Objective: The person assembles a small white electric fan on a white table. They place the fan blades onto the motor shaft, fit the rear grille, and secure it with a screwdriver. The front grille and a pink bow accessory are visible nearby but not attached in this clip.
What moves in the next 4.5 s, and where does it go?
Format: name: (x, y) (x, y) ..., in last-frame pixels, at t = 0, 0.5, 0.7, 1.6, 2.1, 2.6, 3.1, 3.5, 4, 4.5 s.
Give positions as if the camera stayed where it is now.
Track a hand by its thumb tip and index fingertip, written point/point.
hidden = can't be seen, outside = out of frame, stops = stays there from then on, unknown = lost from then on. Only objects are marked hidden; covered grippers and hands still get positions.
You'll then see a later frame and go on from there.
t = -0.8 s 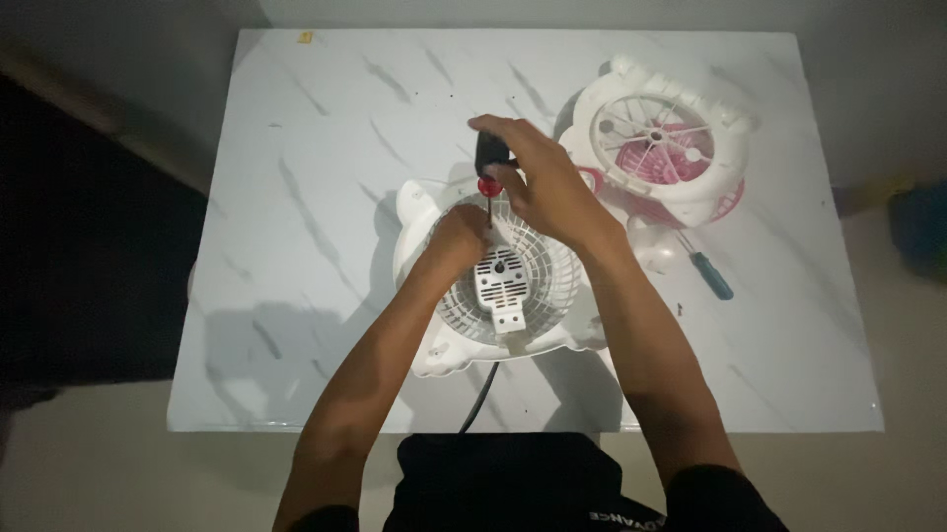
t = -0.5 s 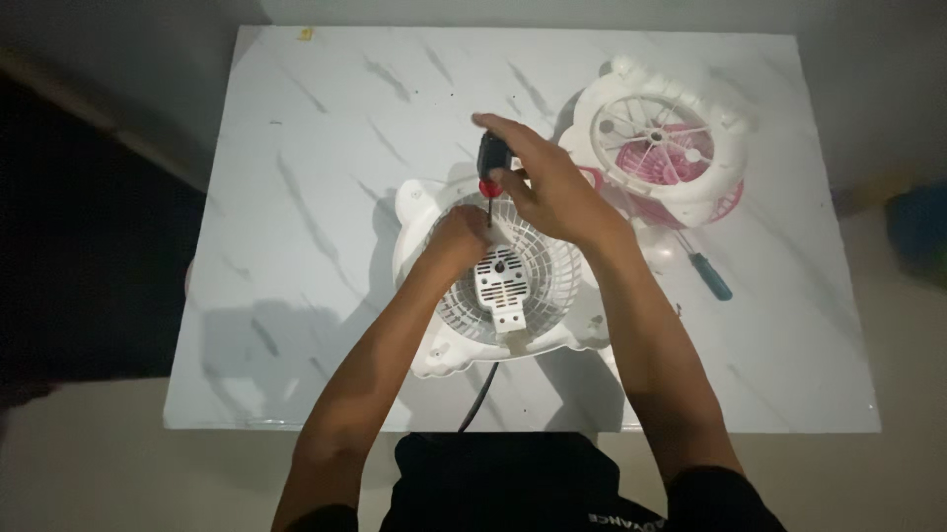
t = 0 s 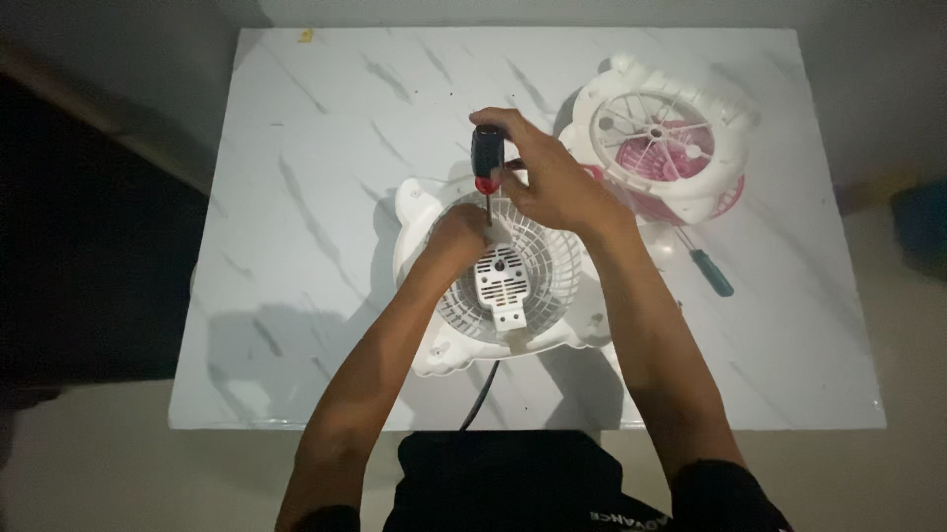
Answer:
red and black screwdriver: (487, 173) (488, 171) (492, 178) (773, 315) (775, 320) (710, 294) (639, 282) (629, 288) (652, 290) (717, 278)
left hand: (484, 237)/(484, 222) (481, 245)/(480, 234) (480, 234)/(480, 229) (685, 333)/(674, 318) (686, 313)/(673, 313) (558, 323)/(577, 324) (525, 330)/(530, 331) (523, 333)/(511, 328) (538, 332)/(542, 322) (700, 344)/(697, 341)
right hand: (491, 178)/(475, 119) (472, 166)/(482, 117) (471, 180)/(493, 134) (835, 343)/(834, 336) (842, 347)/(837, 340) (786, 309)/(793, 290) (694, 291)/(711, 274) (681, 294)/(701, 276) (710, 300)/(723, 286) (789, 295)/(808, 274)

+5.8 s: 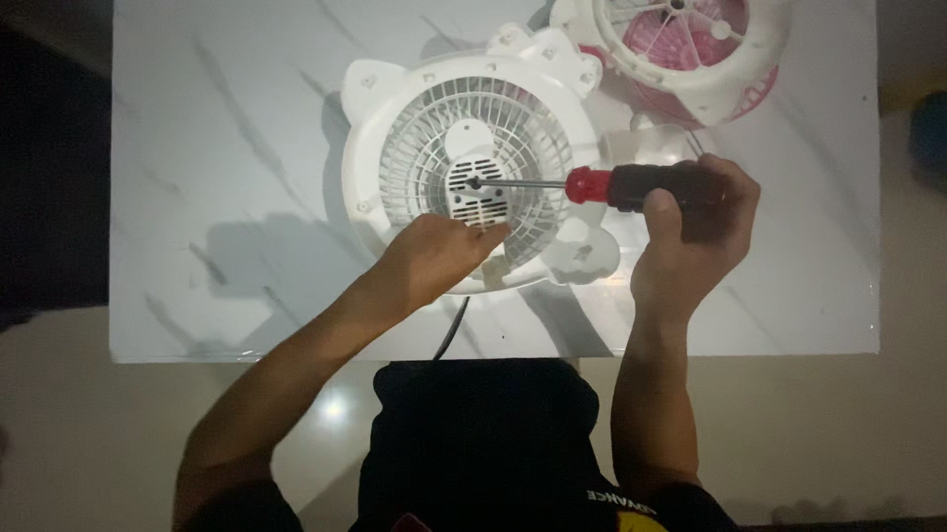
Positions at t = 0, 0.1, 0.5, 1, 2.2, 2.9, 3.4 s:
red and black screwdriver: (593, 185) (592, 187) (598, 187) (588, 205) (445, 227) (442, 214) (434, 205)
left hand: (457, 250)/(495, 227) (452, 248)/(504, 217) (462, 248)/(507, 219) (451, 224)/(459, 212) (464, 241)/(471, 237) (458, 235)/(459, 241) (454, 233)/(463, 228)
right hand: (656, 196)/(699, 170) (656, 201)/(697, 174) (661, 203)/(703, 176) (637, 210)/(698, 169) (444, 257)/(421, 193) (408, 240)/(401, 168) (406, 238)/(414, 173)

